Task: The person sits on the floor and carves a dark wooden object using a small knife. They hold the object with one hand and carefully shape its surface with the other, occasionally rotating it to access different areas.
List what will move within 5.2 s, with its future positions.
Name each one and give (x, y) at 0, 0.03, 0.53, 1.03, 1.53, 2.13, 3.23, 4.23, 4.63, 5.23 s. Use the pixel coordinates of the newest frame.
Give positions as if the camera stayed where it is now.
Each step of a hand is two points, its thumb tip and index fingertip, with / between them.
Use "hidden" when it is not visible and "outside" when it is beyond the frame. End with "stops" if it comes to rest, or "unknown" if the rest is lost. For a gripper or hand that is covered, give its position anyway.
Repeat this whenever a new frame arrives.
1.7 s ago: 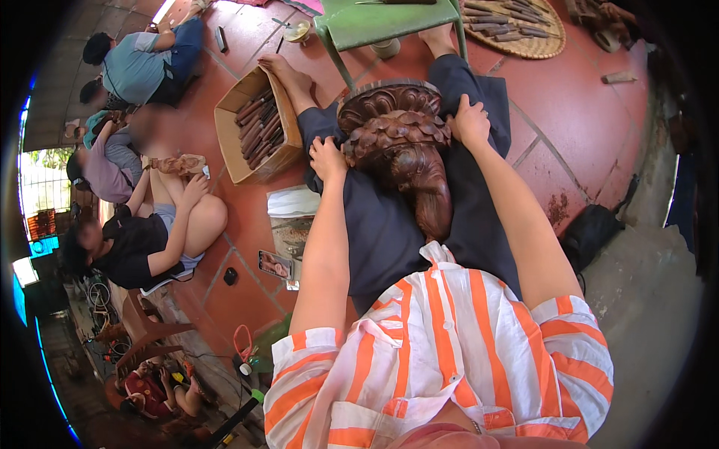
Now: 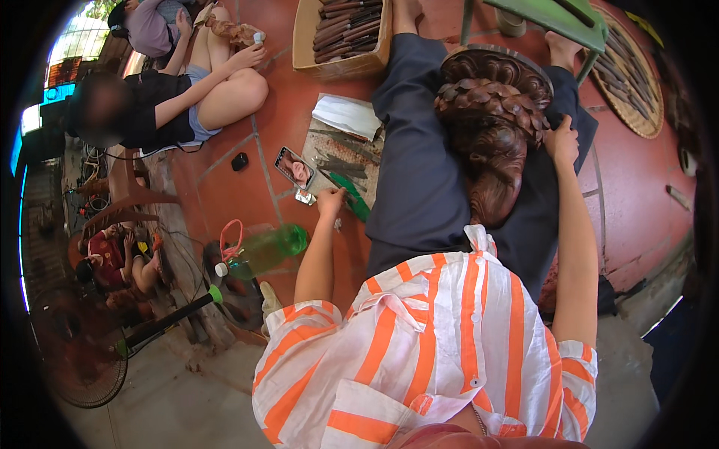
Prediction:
flat steel carving knife: hidden hidden hidden (338, 174) (327, 167) (330, 164) (553, 164) (559, 162) (569, 147) (571, 146)
left hand: (342, 186)/(342, 194) (344, 188)/(343, 196) (342, 176)/(336, 157) (350, 186)/(347, 170) (354, 167)/(342, 175) (356, 162)/(350, 173) (491, 158)/(491, 138) (526, 202)/(531, 140) (530, 193)/(536, 130) (534, 194)/(534, 127)

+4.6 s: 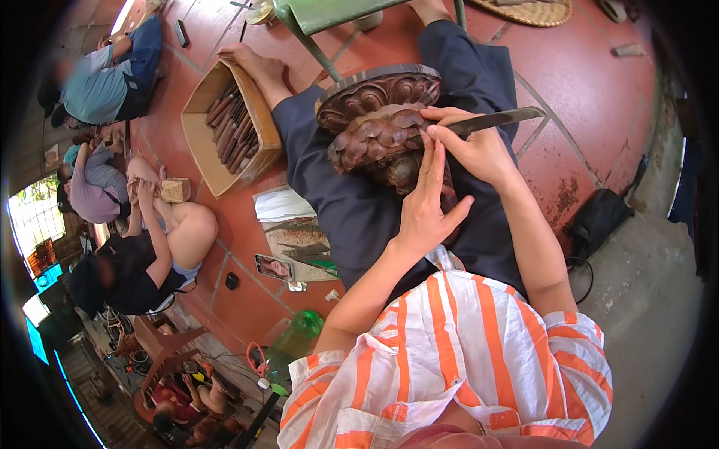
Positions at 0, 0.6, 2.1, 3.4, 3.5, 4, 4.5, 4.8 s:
flat steel carving knife: (481, 122) (482, 120) (474, 106) (483, 116) (481, 119) (479, 117) (476, 120) (477, 114)
left hand: (467, 196)/(434, 135) (472, 193)/(429, 135) (462, 185)/(422, 129) stops

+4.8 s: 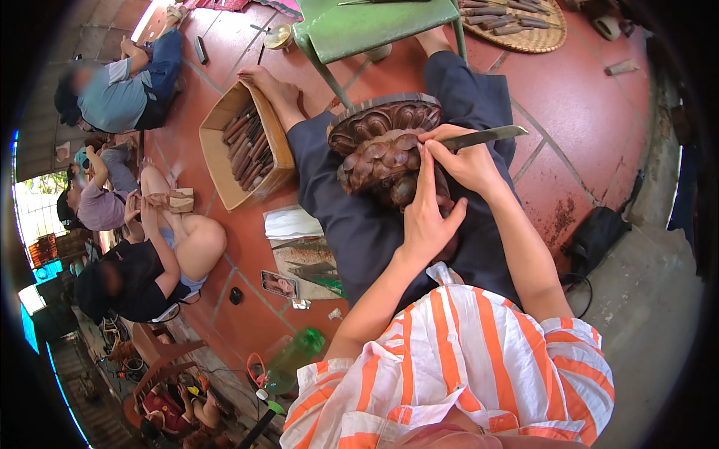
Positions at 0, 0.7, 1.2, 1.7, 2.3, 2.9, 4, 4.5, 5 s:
flat steel carving knife: (472, 138) (474, 143) (481, 163) (478, 154) (479, 150) (476, 150) (475, 148) (477, 157) (474, 158)
left hand: (461, 203)/(420, 152) (464, 205)/(423, 152) (464, 215)/(437, 164) (467, 208)/(432, 157) (466, 207)/(432, 153) (465, 206)/(428, 154) (464, 204)/(427, 152) (441, 196)/(428, 159) (373, 86)/(364, 101)
right hand: (431, 145)/(426, 141) (432, 145)/(426, 142) (444, 158)/(439, 159) (440, 153)/(433, 153) (439, 151)/(433, 148) (438, 148)/(433, 144) (435, 147)/(430, 143) (438, 151)/(430, 144) (433, 150)/(433, 151)

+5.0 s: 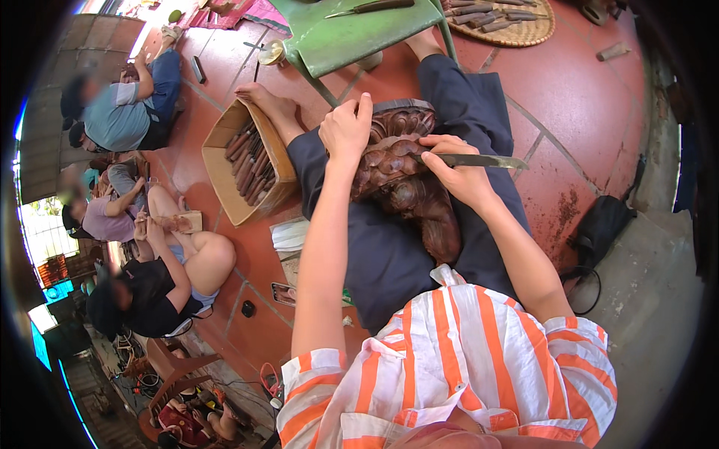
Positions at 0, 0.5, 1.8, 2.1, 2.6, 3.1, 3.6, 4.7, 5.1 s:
flat steel carving knife: (470, 159) (465, 160) (462, 154) (461, 152) (462, 150) (465, 154) (467, 149) (475, 175) (467, 173)
right hand: (428, 155)/(429, 155) (420, 156)/(423, 157) (423, 151)/(421, 148) (422, 150)/(420, 147) (422, 151)/(422, 152) (425, 152)/(424, 156) (426, 148)/(423, 150) (437, 168)/(434, 169) (426, 171)/(424, 171)

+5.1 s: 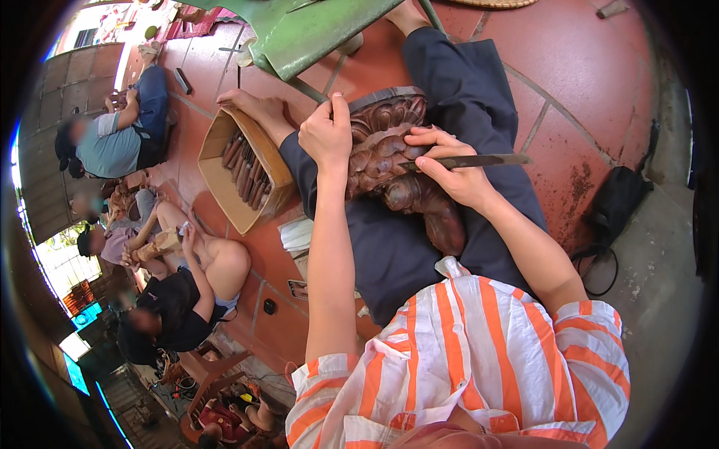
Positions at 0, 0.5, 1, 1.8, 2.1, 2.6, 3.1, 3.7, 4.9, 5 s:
flat steel carving knife: (465, 162) (464, 152) (467, 156) (467, 159) (465, 155) (466, 155) (468, 169) (490, 127) hidden hidden
left hand: (338, 95)/(339, 115) (337, 92)/(338, 112) (337, 93)/(338, 112) (337, 92)/(338, 110) (337, 91)/(337, 108) (338, 91)/(338, 107) (337, 91)/(338, 106) (355, 115)/(337, 95) (413, 167)/(382, 127) (414, 166)/(382, 126)
right hand: (420, 164)/(418, 164) (422, 152)/(420, 159) (423, 156)/(418, 156) (424, 155)/(422, 157) (420, 156)/(416, 155) (423, 151)/(417, 148) (425, 163)/(427, 164) (471, 154)/(464, 133) (459, 198)/(446, 178) (459, 196)/(446, 175)

